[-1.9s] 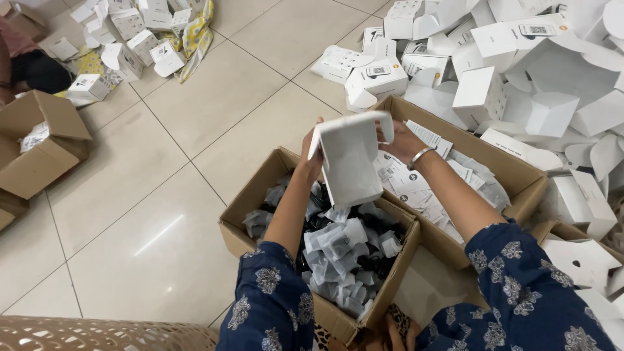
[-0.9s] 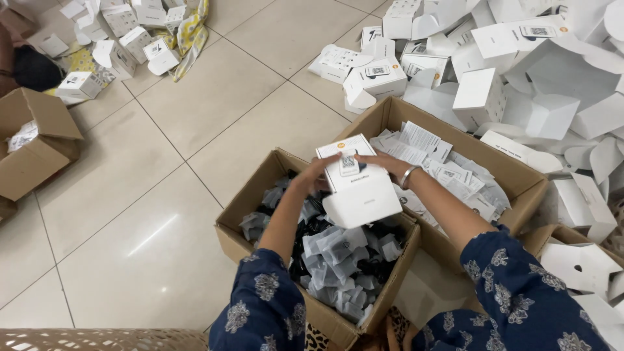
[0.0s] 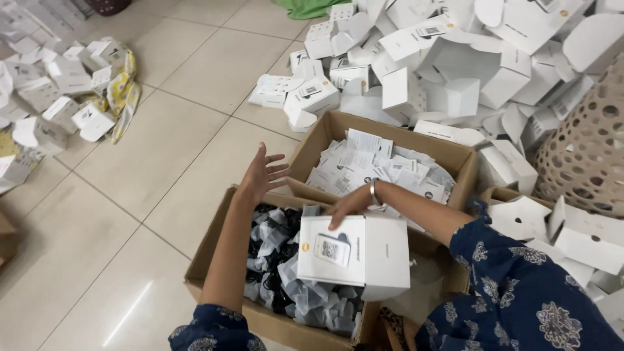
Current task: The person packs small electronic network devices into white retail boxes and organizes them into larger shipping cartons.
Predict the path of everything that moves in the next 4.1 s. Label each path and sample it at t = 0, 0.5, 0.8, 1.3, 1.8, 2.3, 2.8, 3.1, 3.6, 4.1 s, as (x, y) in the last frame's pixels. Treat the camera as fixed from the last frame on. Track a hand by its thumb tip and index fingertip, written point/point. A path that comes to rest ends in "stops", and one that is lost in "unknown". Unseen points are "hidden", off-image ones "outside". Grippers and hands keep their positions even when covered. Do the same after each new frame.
cardboard carton of bagged black cables: (283, 268) (283, 268) (283, 268) (282, 252) (282, 267) (304, 267) (309, 260) (321, 240) stops
white retail box with hinged lid: hidden hidden hidden outside outside outside outside outside outside (237, 343)
left hand: (261, 144)/(283, 157) (338, 122)/(342, 122) (301, 163)/(296, 157) (214, 231)/(191, 226) (209, 211)/(202, 219) (220, 197)/(214, 204) (212, 239)/(195, 229) (212, 349)/(194, 343) outside outside
right hand: (332, 223)/(322, 209) (525, 3)/(523, 10) (342, 154)/(343, 145) (291, 197)/(305, 181) (278, 191)/(279, 186) (271, 201)/(269, 176) (279, 191)/(278, 171) (195, 333)/(197, 323) outside (267, 347)/(230, 327)

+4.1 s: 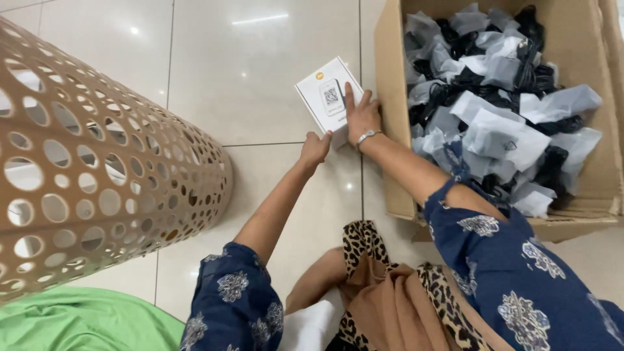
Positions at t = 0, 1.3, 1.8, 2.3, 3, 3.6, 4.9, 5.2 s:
white retail box with hinged lid: (332, 99) (340, 87) (339, 88) (337, 85) (337, 85) (346, 88) (349, 118) (349, 118)
white QR code card: hidden hidden (342, 94) (331, 100) (226, 115) (186, 129) stops
plastic-wrapped QR code device: hidden hidden hidden (336, 78) (336, 78) (340, 81) (242, 120) (210, 78)
left hand: (331, 131)/(316, 138) (313, 127)/(299, 88) outside (264, 94)/(247, 82) (216, 105)/(206, 95) (343, 98)/(329, 83) (237, 120)/(253, 119) (202, 83)/(218, 82)
right hand: (355, 128)/(351, 82) (356, 101)/(355, 134) (326, 136)/(334, 86) (348, 129)/(325, 102) (323, 134)/(336, 96) (354, 87)/(371, 53) (288, 98)/(293, 97) (268, 168)/(252, 125)

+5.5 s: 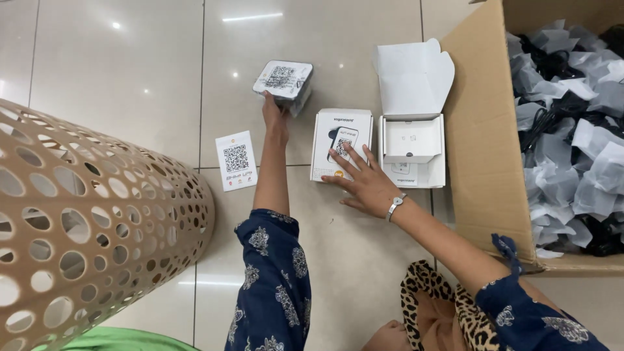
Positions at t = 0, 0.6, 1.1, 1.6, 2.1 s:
white retail box with hinged lid: (412, 149) (412, 149) (429, 147) (419, 153) (394, 151)
white cardboard insert: (411, 139) (411, 139) (411, 139) (412, 143) (496, 109)
left hand: (264, 92)/(278, 91) (294, 133)/(280, 119) (342, 122)/(330, 111) (390, 119)/(374, 108) (383, 110)/(373, 106)
right hand: (340, 202)/(321, 177) (354, 184)/(351, 162) (386, 166)/(404, 125) (432, 162)/(426, 124) (495, 149)/(534, 91)

